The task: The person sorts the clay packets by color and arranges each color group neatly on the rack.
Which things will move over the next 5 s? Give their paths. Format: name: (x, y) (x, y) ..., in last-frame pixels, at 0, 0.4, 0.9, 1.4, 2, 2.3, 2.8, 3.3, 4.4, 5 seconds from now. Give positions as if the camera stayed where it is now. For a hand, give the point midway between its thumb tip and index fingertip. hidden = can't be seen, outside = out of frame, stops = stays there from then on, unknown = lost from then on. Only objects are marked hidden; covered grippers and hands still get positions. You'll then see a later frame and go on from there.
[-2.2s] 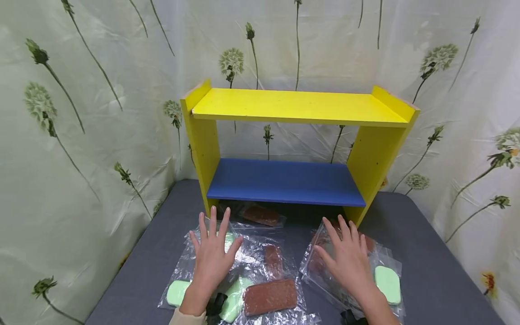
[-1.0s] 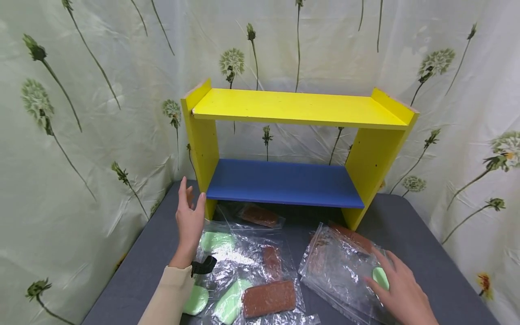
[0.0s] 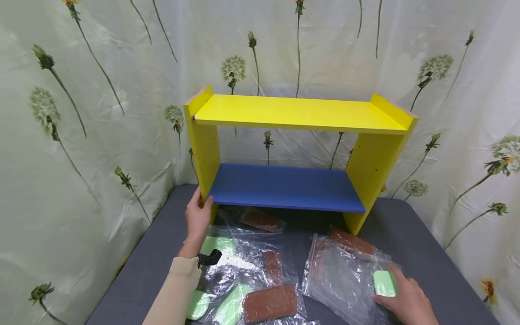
green clay in clear bag: (382, 283) (380, 280) (372, 267) (360, 241) (350, 206) (349, 188) (350, 158) (358, 131) (366, 100) (360, 110)
right hand: (379, 284) (380, 281) (373, 269) (364, 248) (356, 215) (355, 197) (356, 167) (363, 136) (369, 101) (368, 106)

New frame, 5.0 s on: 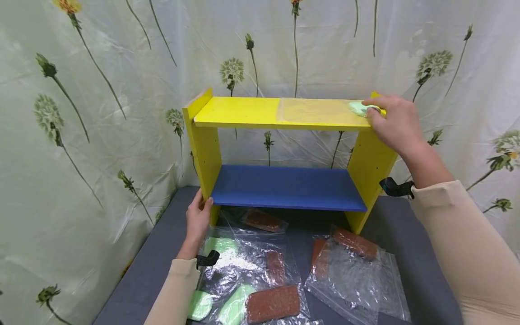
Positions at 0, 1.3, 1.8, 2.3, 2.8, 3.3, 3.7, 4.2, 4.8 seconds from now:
left hand: (205, 191) (205, 191) (205, 191) (205, 191) (205, 192) (204, 192) (205, 194) (202, 207) (205, 255)
right hand: (365, 104) (379, 133) (389, 168) (388, 184) (370, 195) (366, 200) stops

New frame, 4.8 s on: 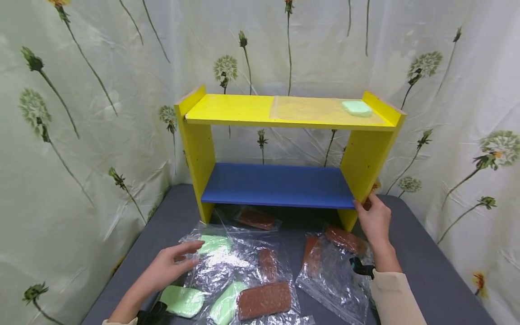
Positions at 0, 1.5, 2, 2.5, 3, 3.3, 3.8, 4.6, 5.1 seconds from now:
green clay in clear bag: (184, 300) (189, 293) (194, 274) (194, 263) (196, 242) (201, 229) (214, 197) (216, 118) (208, 73)
left hand: (198, 253) (189, 296) (188, 271) (187, 260) (188, 239) (190, 225) (202, 193) (203, 115) (197, 72)

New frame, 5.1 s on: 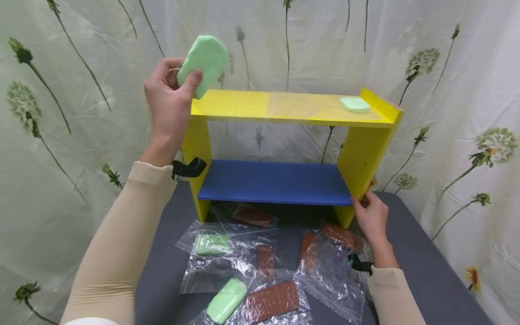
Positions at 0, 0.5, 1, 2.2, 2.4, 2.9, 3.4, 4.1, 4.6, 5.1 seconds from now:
green clay in clear bag: (206, 67) (211, 82) (212, 94) (211, 97) (209, 101) stops
left hand: (194, 66) (200, 77) (208, 93) (214, 105) (214, 102) (215, 117) (219, 160) (218, 222) (233, 266) (242, 290)

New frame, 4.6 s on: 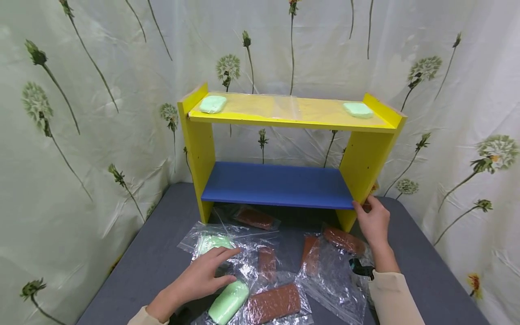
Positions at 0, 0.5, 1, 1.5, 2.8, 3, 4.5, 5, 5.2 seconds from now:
green clay in clear bag: (229, 302) (233, 298) (236, 276) (237, 274) (236, 273) (235, 276) (234, 277) (234, 276) (235, 266)
left hand: (236, 267) (245, 291) (237, 270) (235, 279) (236, 263) (234, 259) (237, 278) (234, 280) (235, 269)

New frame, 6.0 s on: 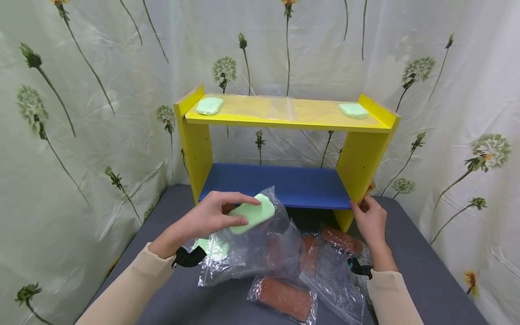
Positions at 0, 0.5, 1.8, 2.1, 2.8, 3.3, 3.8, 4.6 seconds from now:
green clay in clear bag: (254, 214) (262, 164) (240, 88) (243, 97) (248, 105) stops
left hand: (251, 216) (256, 164) (237, 78) (239, 87) (244, 98) (242, 97) (237, 94) (231, 123)

